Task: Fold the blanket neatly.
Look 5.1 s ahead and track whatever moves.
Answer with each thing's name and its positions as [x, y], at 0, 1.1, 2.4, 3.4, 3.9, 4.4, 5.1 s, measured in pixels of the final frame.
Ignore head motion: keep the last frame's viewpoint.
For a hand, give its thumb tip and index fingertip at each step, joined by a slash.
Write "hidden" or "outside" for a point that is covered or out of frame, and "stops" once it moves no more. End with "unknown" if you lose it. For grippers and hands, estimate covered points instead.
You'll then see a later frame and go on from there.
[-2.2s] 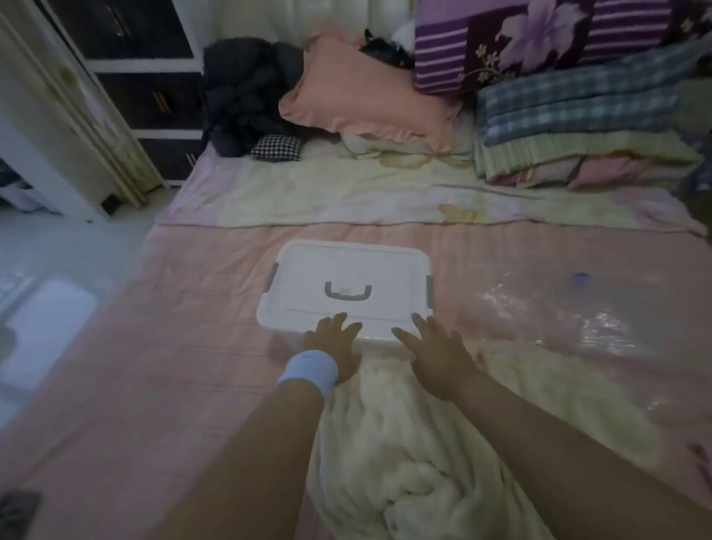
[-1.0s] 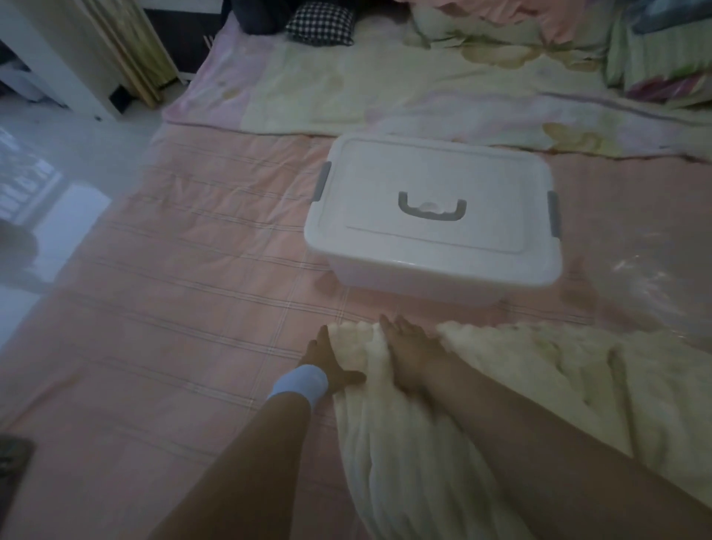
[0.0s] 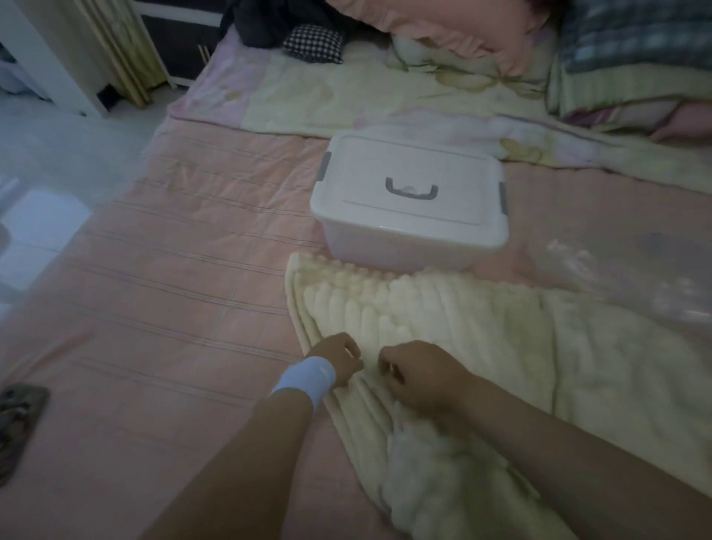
cream ribbed blanket: [512, 390] [586, 457] [454, 388] [511, 409] [494, 406] [473, 386] [425, 369]
left hand: [361, 362]/[358, 359] [536, 471]/[467, 395] [330, 306]/[298, 292] [417, 413]/[412, 427] [393, 330]/[391, 322] [369, 294]/[366, 293] [337, 306]/[316, 299]
right hand: [387, 375]/[385, 374] [574, 417]/[552, 399] [384, 318]/[370, 305] [509, 459]/[502, 442] [431, 335]/[404, 306] [403, 291]/[406, 279] [349, 296]/[337, 267]

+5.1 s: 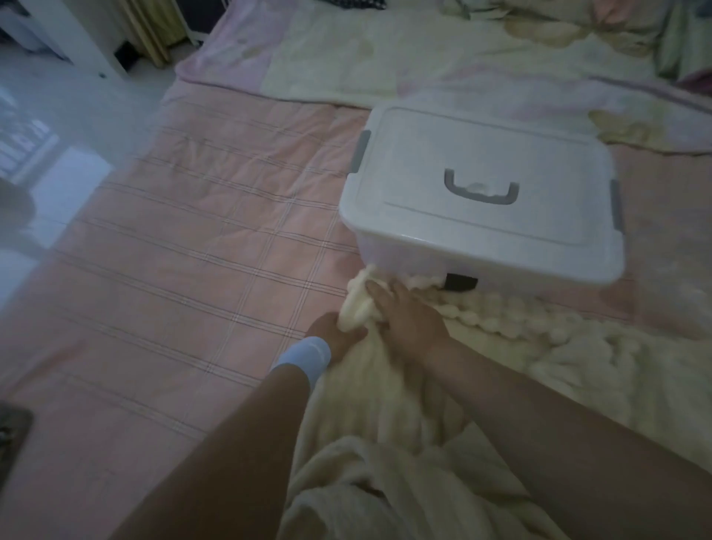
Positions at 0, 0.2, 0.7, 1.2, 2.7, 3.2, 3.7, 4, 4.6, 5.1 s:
cream ribbed blanket: [478, 429] [467, 429] [483, 422] [522, 459] outside [544, 482] [517, 493] [508, 512] outside [471, 505]
left hand: [368, 337]/[342, 321] [317, 370]/[301, 358] [355, 299]/[349, 294] [383, 342]/[395, 337] [412, 422]/[418, 398] [351, 365]/[353, 330] [263, 460]/[258, 438] [312, 512]/[271, 450] [162, 470]/[143, 415] [347, 359]/[350, 319]
right hand: [384, 322]/[370, 283] [372, 339]/[353, 308] [414, 341]/[422, 327] [463, 353]/[437, 316] [578, 465]/[572, 465] [443, 382]/[423, 350] [378, 455]/[361, 404] outside/[322, 479] outside/[247, 480] [403, 371]/[396, 341]

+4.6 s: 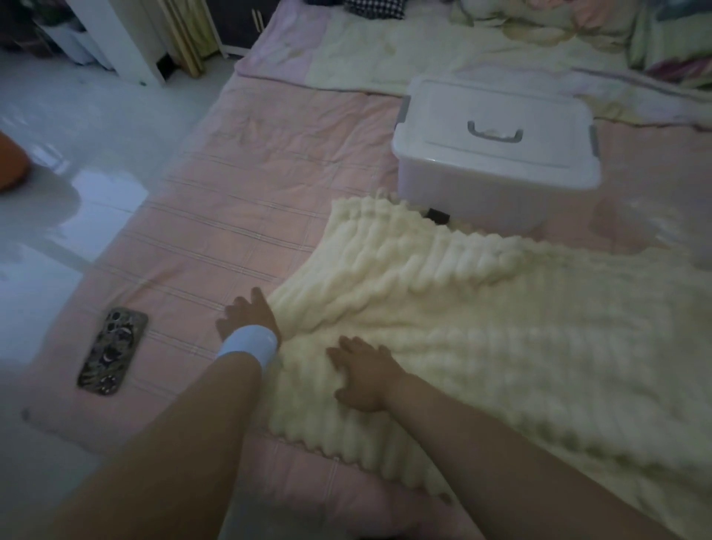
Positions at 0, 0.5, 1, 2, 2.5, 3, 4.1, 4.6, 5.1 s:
cream ribbed blanket: [501, 362] [499, 345] [480, 298] [481, 307] [515, 298] [584, 316] [644, 307] [648, 302] [626, 315]
left hand: [270, 329]/[252, 293] [402, 251]/[401, 227] [377, 221]/[381, 199] [388, 242]/[388, 222] [623, 261]/[632, 250] [682, 309]/[691, 283] outside outside outside
right hand: [337, 391]/[329, 342] [444, 258]/[437, 242] [397, 244]/[411, 208] [437, 259]/[431, 232] [704, 288]/outside outside outside outside outside

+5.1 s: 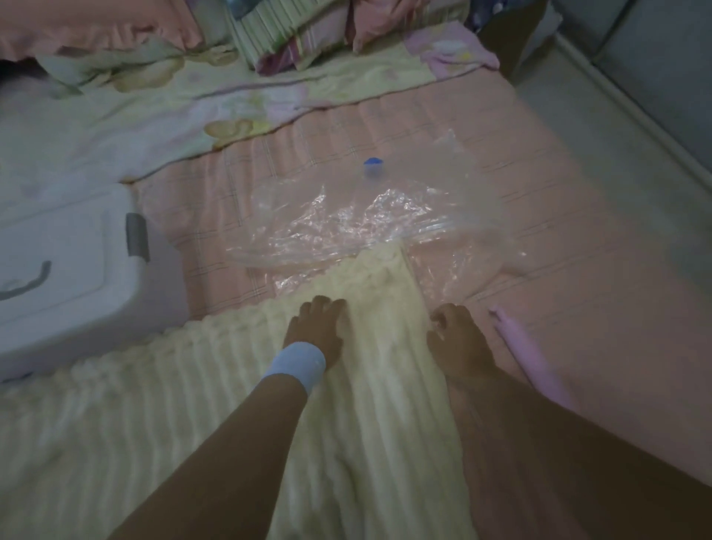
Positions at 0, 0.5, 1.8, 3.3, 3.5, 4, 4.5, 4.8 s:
cream ribbed blanket: [222, 418] [184, 495] [198, 500] [178, 449] [218, 431] [217, 442] [182, 496] [185, 499]
left hand: [338, 336]/[343, 300] outside/[439, 481] outside/[461, 497] [230, 335]/[238, 323] [242, 330]/[247, 316] [261, 371]/[263, 350] outside [242, 471]/[263, 460]
right hand: [432, 335]/[433, 323] [432, 526]/[438, 508] [536, 495]/[509, 467] [364, 325]/[351, 310] [362, 293]/[346, 260] [361, 366]/[348, 336] [434, 533]/[431, 493] [364, 424]/[350, 413]

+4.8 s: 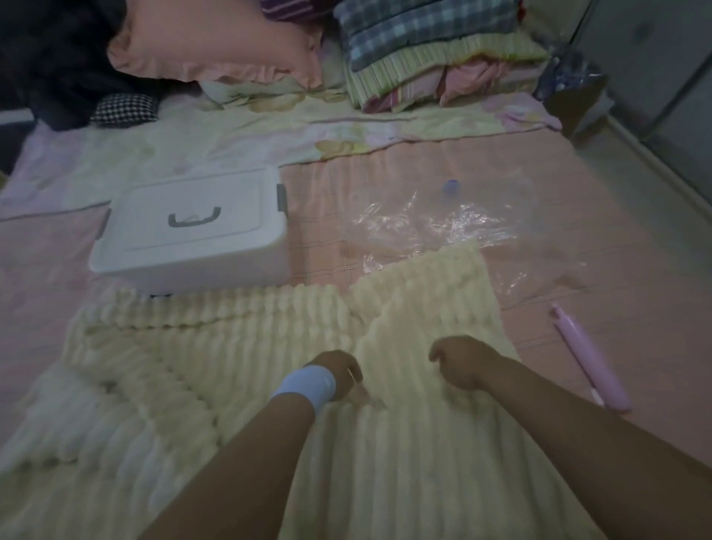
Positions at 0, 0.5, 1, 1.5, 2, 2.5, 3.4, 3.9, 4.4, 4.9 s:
cream ribbed blanket: [289, 401] [293, 381] [303, 368] [338, 332] [326, 337] [294, 321] [254, 344] [229, 339] [229, 340] [248, 368]
white plastic storage box with grey handle: [194, 232] [194, 232] [194, 232] [194, 232] [194, 232] [199, 227] [187, 208] stops
left hand: [347, 378]/[360, 377] [364, 360]/[360, 345] [350, 315]/[346, 299] [346, 253]/[345, 246] [336, 254]/[343, 237] [199, 268]/[207, 233] [140, 326]/[139, 283] [97, 301]/[104, 282] [106, 388]/[111, 363] [100, 360]/[113, 323]
right hand: [445, 364]/[430, 359] [405, 300]/[397, 297] [418, 275]/[408, 259] [446, 242]/[445, 236] [414, 282]/[403, 261] [251, 258]/[224, 222] [192, 305]/[187, 283] [188, 275]/[189, 276] [124, 377]/[150, 356] [184, 365]/[188, 330]

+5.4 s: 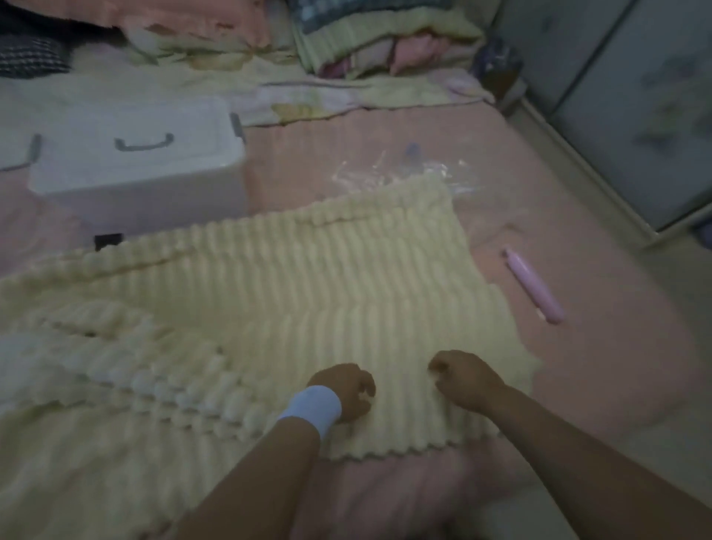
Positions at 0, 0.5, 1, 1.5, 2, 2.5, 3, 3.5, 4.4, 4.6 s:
cream ribbed blanket: [256, 334] [307, 336] [289, 328] [308, 368] [430, 475] outside [490, 520] [299, 360] [347, 336] [346, 334]
left hand: [369, 402]/[373, 388] [380, 417]/[388, 381] [386, 377]/[380, 361] [421, 384]/[402, 378] [528, 455]/[452, 451] outside [503, 525]/[486, 487] [384, 329]/[384, 289] [491, 351]/[495, 342] [494, 363]/[509, 351]
right hand: [441, 383]/[432, 365] [486, 426]/[463, 370] [446, 439]/[458, 369] [468, 433]/[469, 358] [619, 454]/[582, 388] outside/[708, 467] [682, 441]/[644, 425] [510, 314]/[481, 285] [594, 419]/[588, 412] [573, 412]/[558, 405]

